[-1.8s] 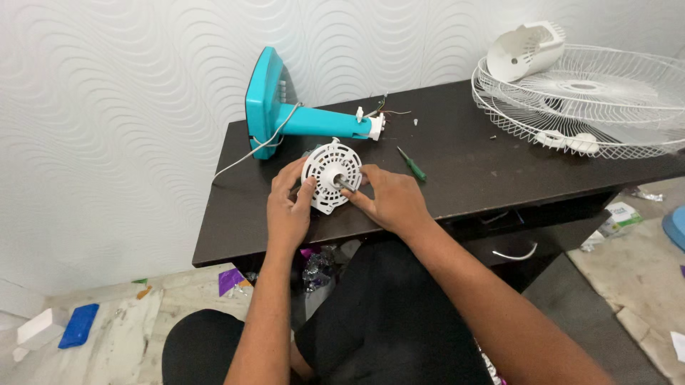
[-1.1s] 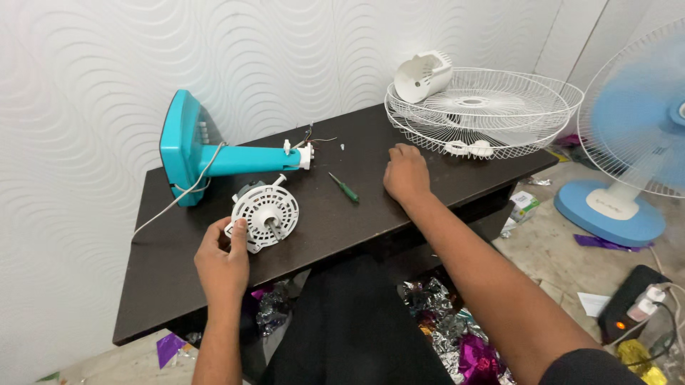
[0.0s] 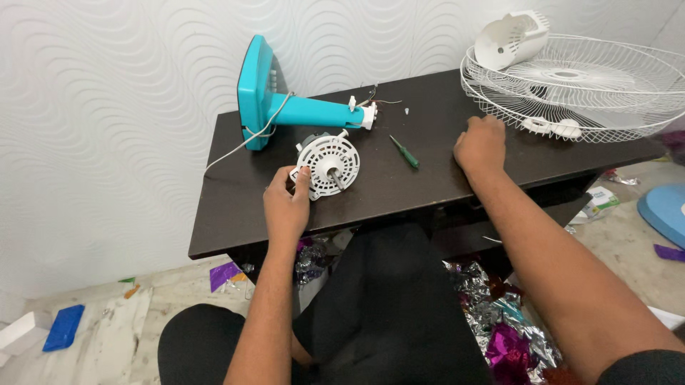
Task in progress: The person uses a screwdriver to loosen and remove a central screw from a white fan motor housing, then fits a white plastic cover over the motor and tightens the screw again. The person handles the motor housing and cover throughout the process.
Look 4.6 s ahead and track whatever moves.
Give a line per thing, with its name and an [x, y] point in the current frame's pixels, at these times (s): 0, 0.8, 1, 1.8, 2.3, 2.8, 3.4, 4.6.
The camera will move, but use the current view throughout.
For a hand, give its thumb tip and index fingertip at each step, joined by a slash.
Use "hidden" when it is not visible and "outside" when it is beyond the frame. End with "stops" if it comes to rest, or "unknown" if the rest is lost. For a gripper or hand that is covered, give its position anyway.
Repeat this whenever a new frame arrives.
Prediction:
fan motor with round white vented cover: [327, 165] [329, 161] [328, 162] [330, 171] [331, 176] [334, 175] [340, 180] [339, 180]
small metal screw: hidden hidden hidden hidden hidden [440, 141] [423, 145] [336, 179]
left hand: [306, 167]/[303, 172] [314, 170]/[304, 171] [312, 170]/[297, 165] [319, 171]/[312, 191] [298, 170]/[307, 205] [302, 168]/[311, 198] [310, 171]/[308, 207] [331, 179]/[321, 206]
right hand: [466, 135]/[469, 126] [454, 137]/[457, 136] [454, 137]/[454, 134] [449, 141]/[454, 141] [454, 132]/[455, 125] [450, 132]/[451, 130] [436, 130]/[435, 125] [346, 180]/[353, 174]

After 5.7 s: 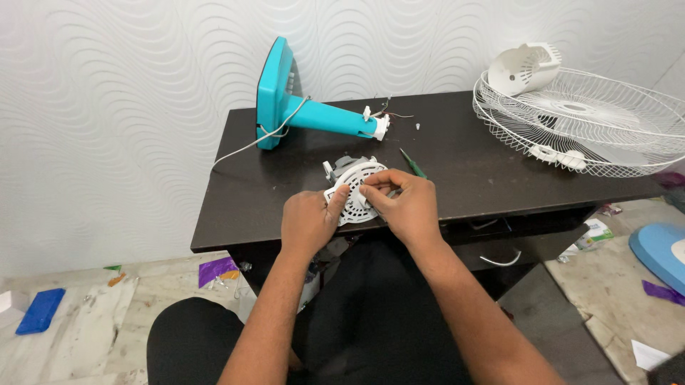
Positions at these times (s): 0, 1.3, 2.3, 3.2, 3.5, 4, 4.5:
green-handled screwdriver: [413, 165] [413, 165] [413, 165] [417, 161] [425, 164] [410, 192] [406, 194]
left hand: [347, 186]/[332, 210] [353, 189]/[331, 211] [353, 189]/[335, 207] [360, 192]/[344, 200] [359, 195]/[344, 196] [359, 196]/[346, 200] [360, 195]/[342, 204]
right hand: [364, 189]/[367, 182] [367, 184]/[373, 183] [368, 183]/[375, 181] [424, 166]/[444, 157] [424, 170]/[430, 170] [416, 205]/[417, 188] [409, 207]/[412, 190]

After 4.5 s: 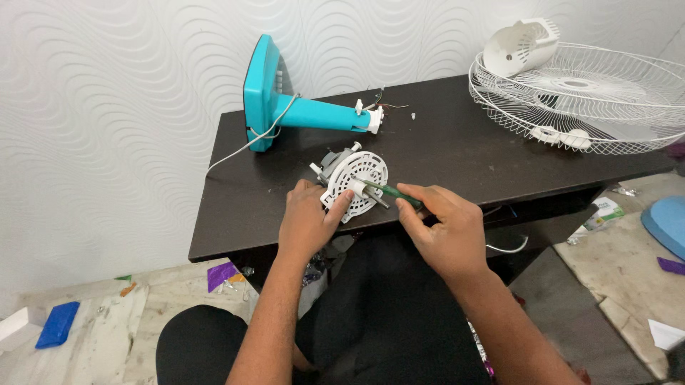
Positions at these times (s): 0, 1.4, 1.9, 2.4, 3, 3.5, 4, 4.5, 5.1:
green-handled screwdriver: [391, 191] [382, 195] [383, 194] [382, 191] [385, 188] [380, 191] [382, 190] [377, 191] [375, 192]
left hand: [351, 194]/[334, 204] [350, 194]/[337, 205] [350, 193]/[338, 202] [349, 194]/[337, 202] [354, 200]/[317, 207] [352, 202]/[312, 159] [350, 203]/[309, 165] [346, 204]/[328, 157] [344, 204]/[336, 168]
right hand: [399, 203]/[401, 186] [387, 204]/[394, 190] [386, 203]/[401, 189] [384, 198]/[395, 189] [388, 193]/[396, 191] [386, 196]/[395, 194] [389, 197]/[395, 193] [381, 196]/[391, 196] [377, 198]/[383, 192]

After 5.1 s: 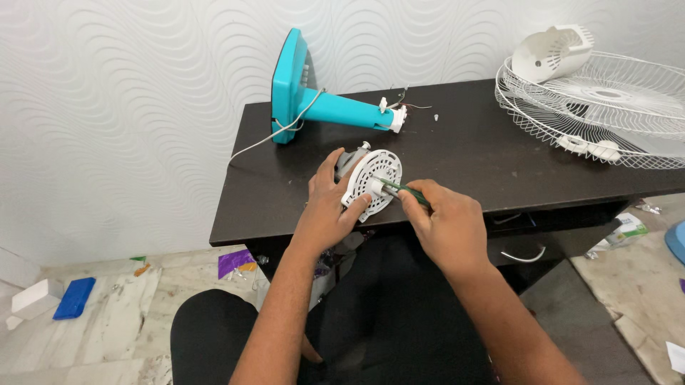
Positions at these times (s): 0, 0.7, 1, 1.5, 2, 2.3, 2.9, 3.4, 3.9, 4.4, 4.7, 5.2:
green-handled screwdriver: [404, 188] [397, 196] [399, 189] [402, 193] [398, 191] [398, 191] [391, 192] [392, 198] [386, 186] [383, 189] stops
right hand: [404, 195]/[410, 189] [395, 207]/[407, 189] [400, 199]/[404, 184] [396, 197]/[402, 192] [398, 199]/[401, 188] [396, 198]/[400, 185] [402, 209]/[402, 193] [395, 208]/[402, 192] [400, 208]/[390, 186] [398, 209]/[388, 188] [396, 211]/[387, 189] [393, 206]/[388, 188]

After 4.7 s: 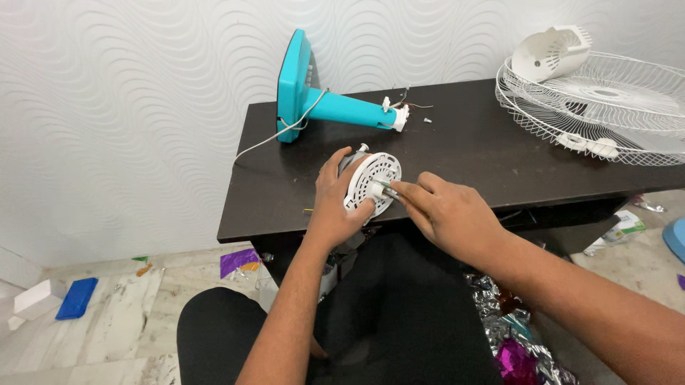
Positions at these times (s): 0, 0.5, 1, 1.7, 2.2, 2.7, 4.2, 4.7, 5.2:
green-handled screwdriver: [389, 187] [389, 188] [390, 183] [393, 177] [392, 176] [393, 176] [422, 182] [409, 175] [403, 173]
right hand: [401, 206]/[392, 184] [398, 201]/[393, 184] [410, 196]/[403, 178] [414, 195]/[405, 180] [401, 170]/[393, 187] [400, 181]/[402, 174] [415, 184]/[416, 175] [416, 185]/[412, 175] [416, 187]/[408, 176]

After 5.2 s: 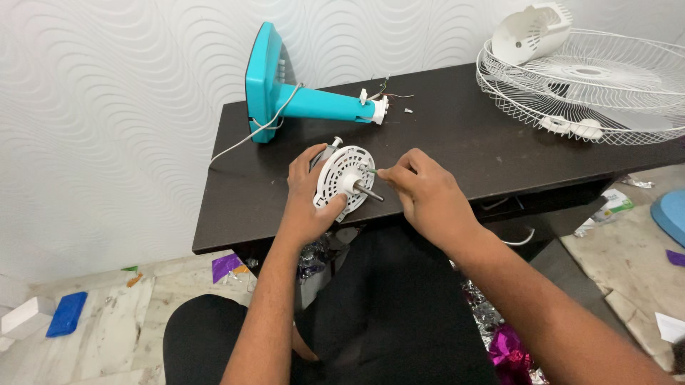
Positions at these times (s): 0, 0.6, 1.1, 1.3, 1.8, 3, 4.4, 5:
green-handled screwdriver: [377, 171] [373, 174] [379, 177] [389, 186] [376, 212] [392, 201] [379, 192] [389, 198]
left hand: [343, 201]/[337, 160] [344, 202]/[338, 163] [341, 201]/[336, 159] [342, 189]/[333, 158] [336, 182]/[335, 156] [341, 185]/[335, 158] [344, 189]/[335, 155] [344, 191]/[333, 158]
right hand: [391, 185]/[382, 173] [386, 189]/[377, 174] [383, 180]/[379, 171] [393, 182]/[383, 182] [370, 216]/[374, 204] [391, 208]/[392, 196] [386, 199]/[384, 200] [383, 204]/[388, 194]

